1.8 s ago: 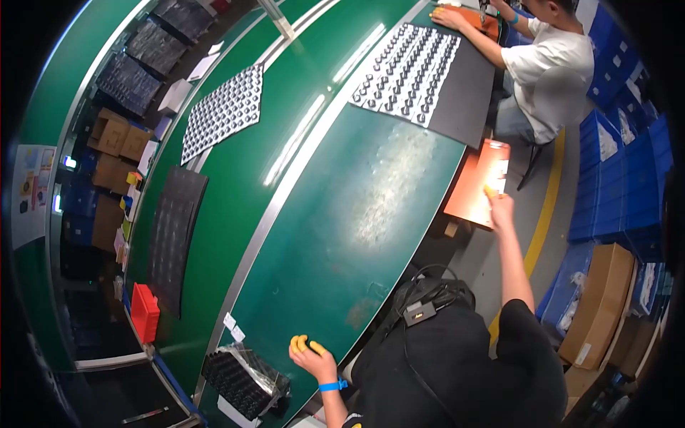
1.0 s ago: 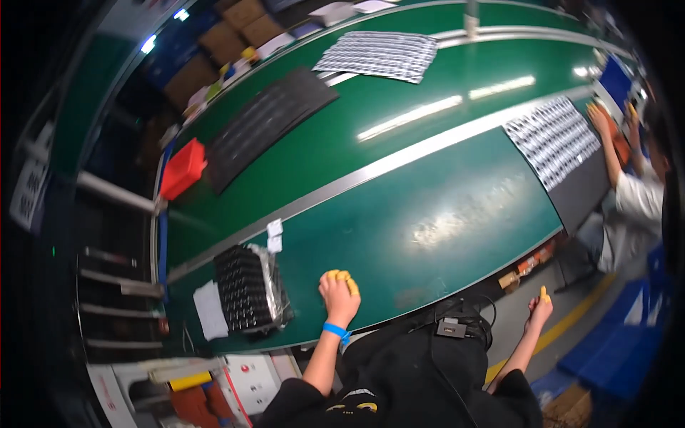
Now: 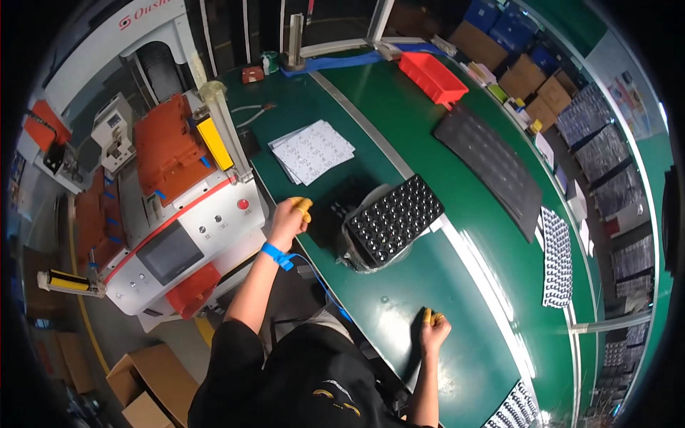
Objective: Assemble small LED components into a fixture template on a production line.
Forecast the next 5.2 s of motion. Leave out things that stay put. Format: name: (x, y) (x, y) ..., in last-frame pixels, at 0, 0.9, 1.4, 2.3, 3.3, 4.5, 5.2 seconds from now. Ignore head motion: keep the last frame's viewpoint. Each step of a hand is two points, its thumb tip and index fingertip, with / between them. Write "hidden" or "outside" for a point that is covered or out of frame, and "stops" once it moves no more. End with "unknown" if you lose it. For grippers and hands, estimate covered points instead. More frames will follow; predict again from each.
white LED circuit board panel: (315, 151) (317, 150) (348, 142) (426, 355) (459, 296) (462, 298) (461, 301)
left hand: (308, 201)/(311, 205) (315, 175)/(322, 183) (346, 213)/(360, 236) (406, 328)/(394, 340) (451, 288)/(454, 288) stops
right hand: (428, 308)/(434, 326) (427, 307)/(431, 324) (409, 313)/(412, 327) (445, 361)/(428, 366) (459, 308)/(454, 300) (466, 309)/(458, 300) (461, 311)/(455, 305)

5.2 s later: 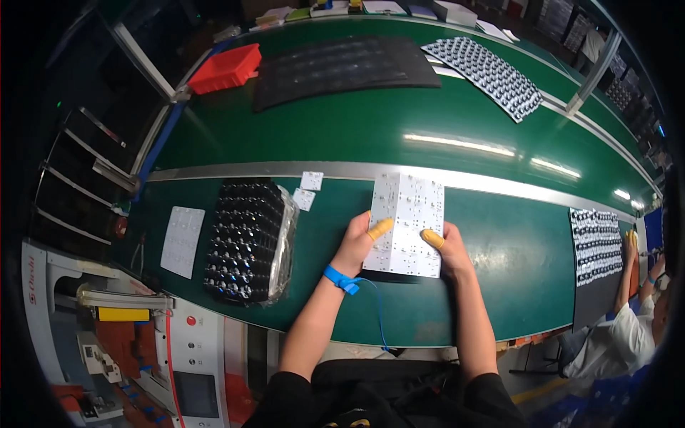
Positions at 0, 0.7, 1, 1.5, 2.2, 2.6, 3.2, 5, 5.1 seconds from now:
white LED circuit board panel: (406, 225) (398, 233) (385, 230) (381, 230) hidden hidden hidden hidden hidden
white circuit board strip: hidden hidden hidden hidden (354, 224) (373, 279) (377, 296) (331, 236) (332, 236)
left hand: (389, 223)/(396, 211) (382, 234)/(370, 233) (380, 229)/(374, 224) (378, 231)/(372, 224) (362, 226)/(355, 219) (379, 295)/(381, 279) (357, 330)/(368, 322) (343, 267)/(331, 257) (342, 268)/(331, 258)
right hand: (422, 230)/(415, 227) (412, 243)/(423, 244) (414, 239)/(424, 242) (408, 238)/(410, 231) (391, 254)/(391, 240) (403, 249)/(402, 256) (405, 268)/(391, 281) (348, 189)/(349, 177) (347, 186)/(349, 174)

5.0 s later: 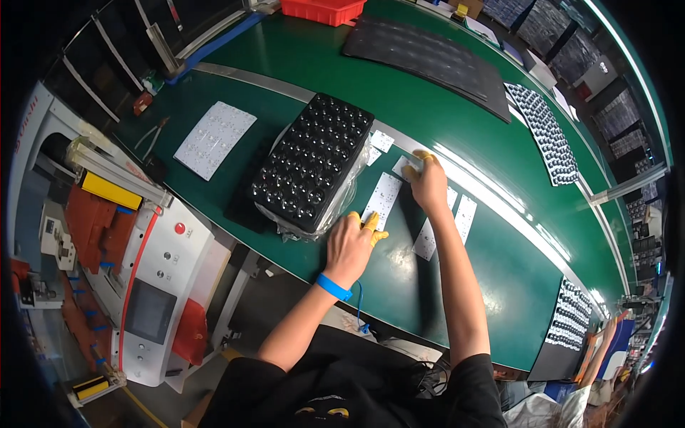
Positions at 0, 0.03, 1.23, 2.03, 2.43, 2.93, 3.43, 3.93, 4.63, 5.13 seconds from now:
white circuit board strip: (431, 228) (431, 228) (432, 225) (439, 261) (448, 310) (401, 246) (418, 266) (414, 229) (414, 219) (411, 222)
left hand: (379, 235)/(371, 220) (378, 234)/(371, 221) (393, 250)/(394, 232) (392, 266)/(404, 268) (403, 326)/(408, 323) (367, 261)/(366, 252) (392, 283)/(397, 283) (399, 263)/(396, 231) (392, 249)/(400, 237) (390, 250)/(395, 240)
right hand: (412, 167)/(417, 157) (413, 164)/(421, 154) (437, 200)/(451, 187) (475, 233)/(478, 232) (465, 273)/(457, 269) (426, 252)/(435, 249) (444, 244)/(445, 233) (438, 204)/(437, 197) (436, 189)/(441, 174) (420, 207)/(424, 198)

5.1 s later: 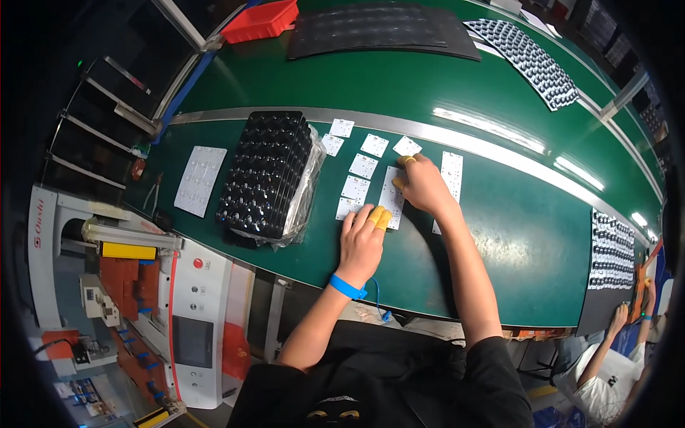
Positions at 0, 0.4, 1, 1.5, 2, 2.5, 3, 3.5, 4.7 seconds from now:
white circuit board strip: (451, 187) (451, 187) (451, 187) (451, 187) (451, 187) (451, 187) (436, 197) (428, 210) (443, 237)
small white square circuit board: (407, 148) (407, 148) (397, 151) (394, 154) (394, 153) (401, 152) stops
left hand: (379, 231)/(382, 220) (375, 238)/(378, 225) (384, 236)/(385, 216) (378, 235)/(375, 221) (376, 230)/(365, 209) (382, 233)/(379, 209) (412, 243)/(409, 223) (393, 244)/(391, 231) (398, 280)/(403, 273)
right hand: (401, 178)/(403, 168) (395, 182)/(398, 176) (401, 165)/(400, 158) (408, 164)/(407, 153) (391, 176)/(389, 162) (417, 160)/(421, 143) (444, 179)/(445, 154) (443, 187)/(442, 184) (446, 206)/(450, 214)

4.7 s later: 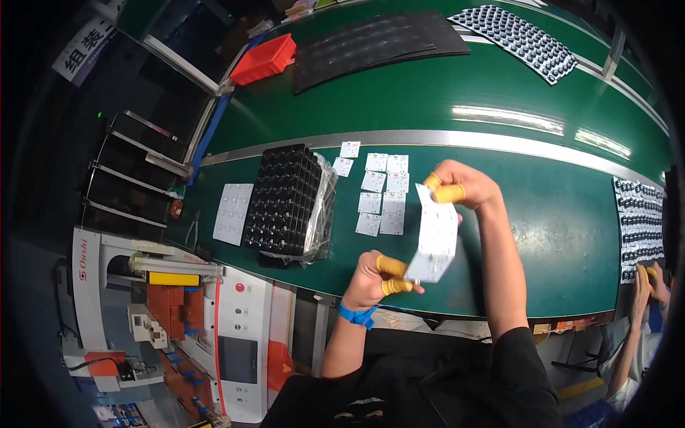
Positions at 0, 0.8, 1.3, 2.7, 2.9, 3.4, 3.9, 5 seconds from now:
white circuit board strip: (436, 235) (419, 198) (418, 198) (418, 206) (417, 205) (418, 199) (422, 189) (422, 189)
left hand: (407, 283)/(412, 275) (415, 232)/(402, 207) (405, 240)/(408, 228) (420, 248)/(415, 232) (420, 245)/(416, 229) (419, 244)/(418, 228) (422, 239)/(417, 223) (417, 238)/(413, 223)
right hand: (436, 206)/(447, 213) (417, 162)/(423, 165) (429, 170)/(425, 163) (423, 192)/(419, 187) (422, 189)/(418, 176) (425, 178)/(423, 166) (411, 375)/(393, 358) (585, 355)/(599, 326)

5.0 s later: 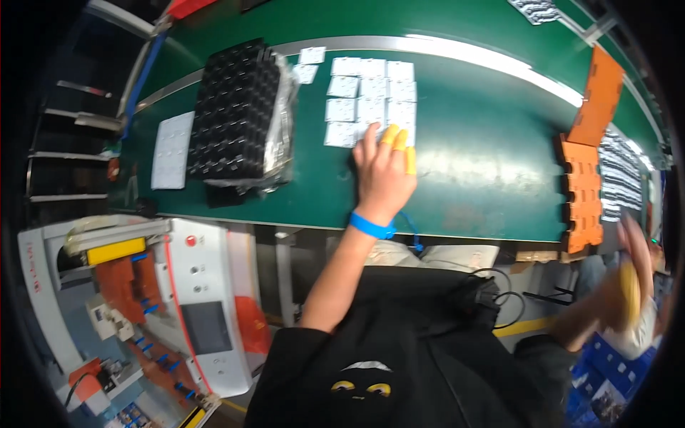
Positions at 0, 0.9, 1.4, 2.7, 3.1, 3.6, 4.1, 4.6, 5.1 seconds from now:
small white square circuit board: hidden (396, 140) (399, 165) (368, 202) (370, 198) (368, 197) (371, 198) (374, 198) (377, 198)
orange hinged fixture template: (584, 150) (542, 125) (480, 90) (475, 85) stops
black plastic lens tray: (230, 111) (230, 111) (230, 111) (212, 115) (156, 123) (202, 169) (198, 176) stops
left hand: (397, 150)/(391, 133) (406, 159)/(400, 154) (417, 197)/(411, 174) (257, 143)/(204, 127) (196, 151)/(158, 147) (240, 189)/(210, 181) (241, 196)/(209, 189) (383, 217)/(362, 195) (384, 210)/(364, 190)
right hand: (615, 270)/(624, 241) (546, 178)/(554, 176) (496, 143)/(510, 146) (380, 215)/(376, 205) (382, 214)/(377, 205) (382, 214)/(377, 206) (348, 204)/(339, 189) (267, 183)/(264, 172) (381, 185)/(372, 159)

